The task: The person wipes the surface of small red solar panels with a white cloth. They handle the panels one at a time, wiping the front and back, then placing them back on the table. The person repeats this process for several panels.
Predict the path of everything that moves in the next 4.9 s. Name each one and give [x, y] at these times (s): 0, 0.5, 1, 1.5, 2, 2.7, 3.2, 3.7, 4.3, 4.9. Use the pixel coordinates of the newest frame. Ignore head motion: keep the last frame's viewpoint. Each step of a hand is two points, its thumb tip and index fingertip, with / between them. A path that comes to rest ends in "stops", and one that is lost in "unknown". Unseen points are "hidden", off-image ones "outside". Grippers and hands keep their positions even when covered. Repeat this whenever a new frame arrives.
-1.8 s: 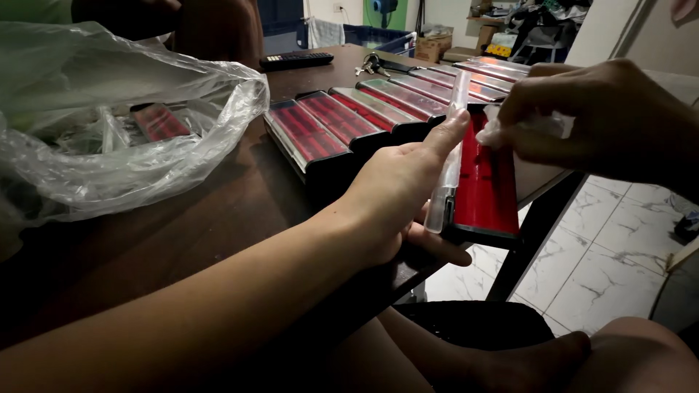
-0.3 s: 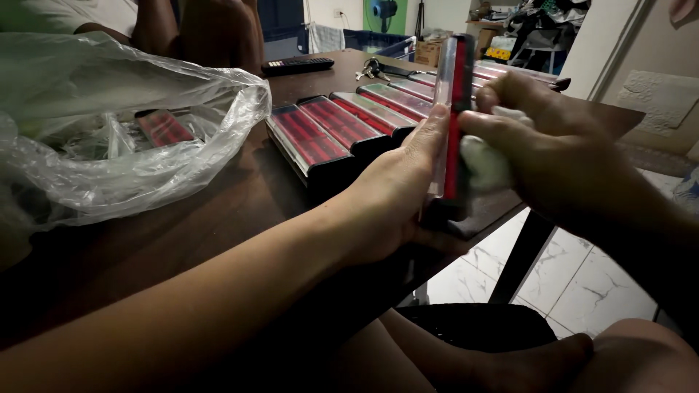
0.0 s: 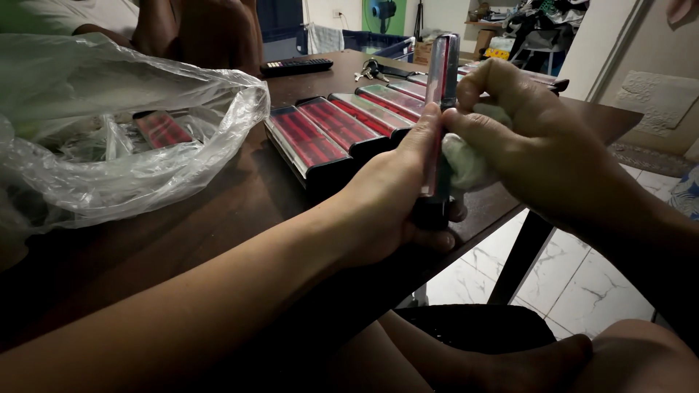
red and black panel with clear cover: [440, 131] [460, 159] [459, 164] [448, 183] [446, 179] [451, 175] [446, 180] [441, 187] [430, 201] [435, 198]
crumpled white cloth: [470, 151] [463, 111] [504, 82] [438, 148] [472, 147] [519, 105] [479, 130] [445, 147] [419, 176] [431, 169]
left hand: [428, 106]/[464, 163] [424, 109]/[483, 144] [436, 132]/[488, 163] [429, 136]/[475, 151] [432, 141]/[488, 168] [430, 141]/[485, 172] [427, 144]/[486, 172] [434, 140]/[484, 161] [424, 145]/[472, 161] [435, 149]/[473, 159]
right hand: [455, 119]/[460, 116] [467, 126]/[455, 101] [499, 103]/[504, 95] [456, 173]/[453, 167] [493, 166]/[477, 160] [521, 109]/[509, 108] [506, 138]/[488, 129] [469, 173]/[455, 156] [443, 201]/[436, 154] [430, 188]/[408, 172]

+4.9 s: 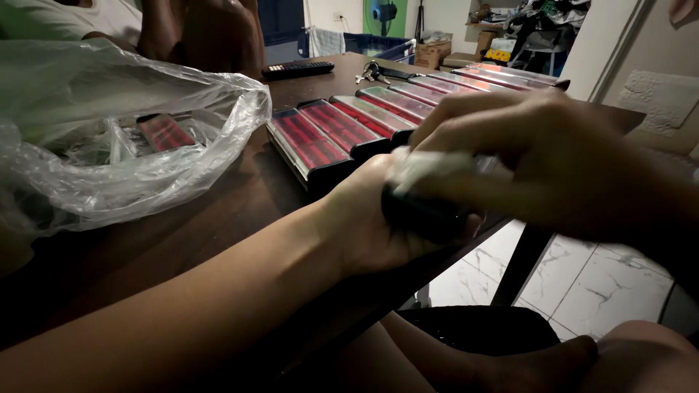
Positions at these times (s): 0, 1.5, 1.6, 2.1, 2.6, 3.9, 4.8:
red and black panel with clear cover: [433, 200] [440, 197] [442, 191] [435, 196] [440, 152] [420, 146] [435, 151]
crumpled white cloth: [428, 171] [449, 173] [447, 171] [437, 159] [425, 147] [429, 119] [415, 147]
left hand: [432, 152]/[469, 161] [441, 152]/[479, 178] [440, 153]/[480, 178] [430, 143]/[475, 163] [410, 120]/[461, 134] [396, 118]/[451, 134] [418, 116]/[457, 123]
right hand: [427, 190]/[405, 174] [459, 176]/[417, 180] [455, 169]/[422, 175] [461, 180]/[441, 150] [472, 178]/[456, 172] [450, 141]/[440, 130] [448, 148]/[447, 155]

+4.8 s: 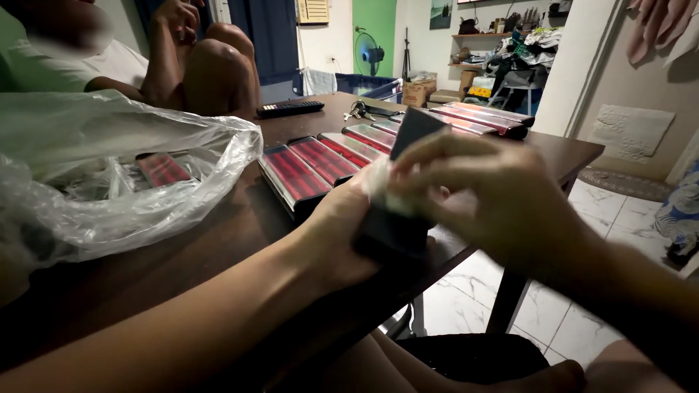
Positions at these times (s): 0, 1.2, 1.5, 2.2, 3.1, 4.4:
red and black panel with clear cover: [404, 188] [411, 188] [412, 188] [413, 195] [406, 198] [398, 204]
crumpled white cloth: [384, 186] [392, 188] [427, 129] [458, 111] [429, 157] [416, 173]
left hand: [388, 158]/[421, 164] [392, 160]/[427, 167] [394, 157]/[437, 170] [397, 163]/[446, 182] [393, 164]/[434, 182] [389, 167]/[424, 181]
right hand: [412, 186]/[412, 192] [415, 204]/[402, 193] [438, 147]/[434, 142] [453, 115]/[453, 100] [434, 160]/[428, 159] [409, 224]/[404, 194]

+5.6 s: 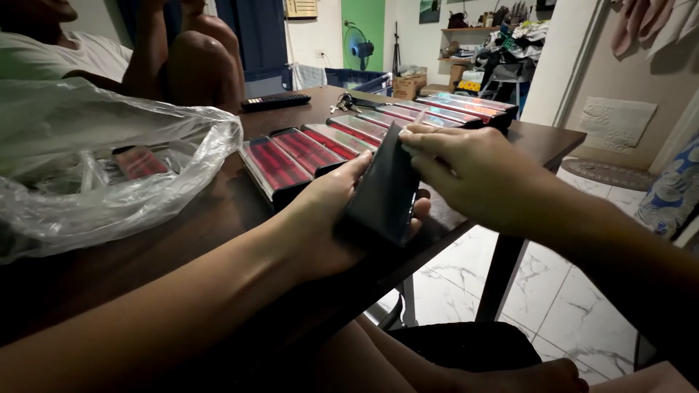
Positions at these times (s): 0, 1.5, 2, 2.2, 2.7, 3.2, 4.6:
red and black panel with clear cover: [384, 186] [370, 186] [376, 183] [378, 189] [379, 193] [378, 194] [380, 188]
crumpled white cloth: [413, 131] [351, 205] [344, 218] [374, 171] [373, 176] [371, 178] [384, 151]
right hand: [407, 163]/[402, 140] [361, 205]/[358, 199] [360, 214]/[369, 215] [374, 182]/[380, 183] [373, 182]/[383, 185] [373, 188]/[383, 190] [403, 196]/[382, 208]

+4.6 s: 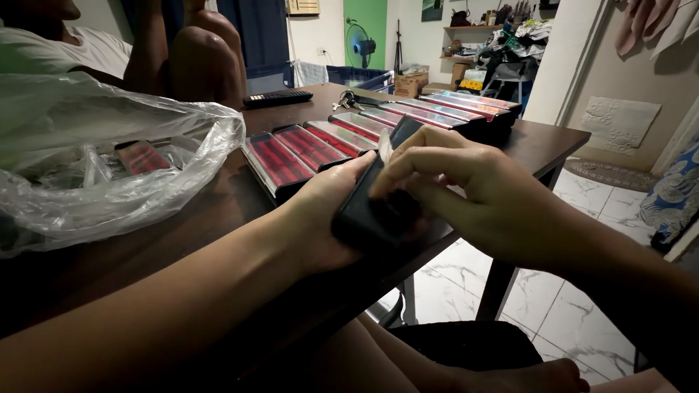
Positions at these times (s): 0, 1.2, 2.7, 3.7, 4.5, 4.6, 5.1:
red and black panel with clear cover: [382, 186] [378, 185] [385, 195] [404, 194] [399, 191] [401, 192] [399, 199]
crumpled white cloth: [387, 148] [387, 149] [366, 198] [475, 128] [452, 122] stops
left hand: [383, 152]/[420, 172] [374, 150]/[412, 170] [393, 168]/[405, 171] [385, 156]/[428, 184] [384, 158]/[430, 193] [388, 158]/[433, 195] [391, 159]/[435, 196]
right hand: [406, 194]/[384, 206] [398, 192]/[377, 210] [376, 206]/[360, 199] [449, 131]/[436, 123] [444, 132]/[449, 131] [441, 129]/[447, 134] [432, 136]/[442, 145]

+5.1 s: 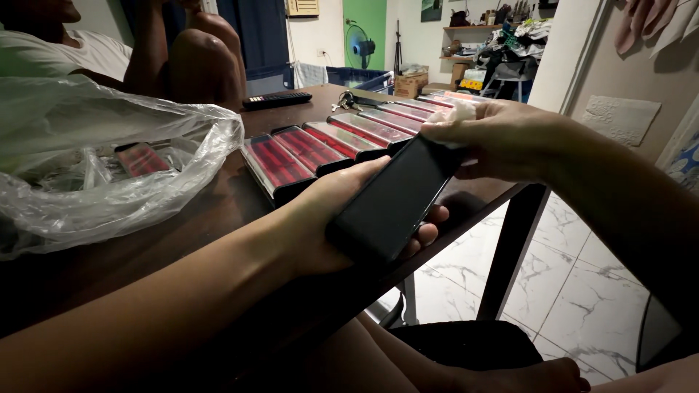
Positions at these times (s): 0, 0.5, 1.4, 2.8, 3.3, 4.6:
red and black panel with clear cover: [395, 196] [394, 194] [394, 192] [380, 197] [393, 199] [401, 148]
crumpled white cloth: [450, 118] [463, 115] [472, 108] [416, 157] [437, 132] [472, 187]
left hand: [387, 156]/[431, 193] [393, 155]/[431, 180] [393, 149]/[434, 174] [385, 147]/[428, 168] [378, 151]/[428, 184] [392, 112]/[404, 145]
right hand: [429, 132]/[438, 142] [439, 125]/[441, 130] [439, 131]/[444, 135] [437, 139]/[424, 145] [433, 128]/[441, 133] [433, 188]/[437, 178]

